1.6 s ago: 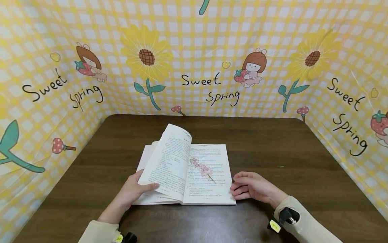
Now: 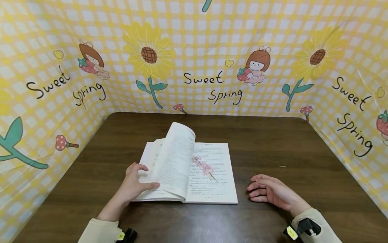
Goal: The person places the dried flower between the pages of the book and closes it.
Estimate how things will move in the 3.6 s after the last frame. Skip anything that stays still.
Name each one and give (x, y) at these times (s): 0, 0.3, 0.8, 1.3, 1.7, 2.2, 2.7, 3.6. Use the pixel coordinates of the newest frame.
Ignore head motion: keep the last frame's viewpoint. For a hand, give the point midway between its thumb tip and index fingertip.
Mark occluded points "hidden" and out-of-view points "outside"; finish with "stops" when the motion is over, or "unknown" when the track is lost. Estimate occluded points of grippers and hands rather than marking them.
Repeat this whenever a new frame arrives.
paperback book with magenta cover: (187, 171) (186, 172) (186, 172) (186, 172) (186, 171) (194, 168) (210, 168) (209, 172)
left hand: (147, 177) (144, 172) (134, 164) (128, 161) (137, 160) (161, 152) (204, 161) (226, 192)
right hand: (247, 179) (240, 178) (238, 179) (237, 179) unknown

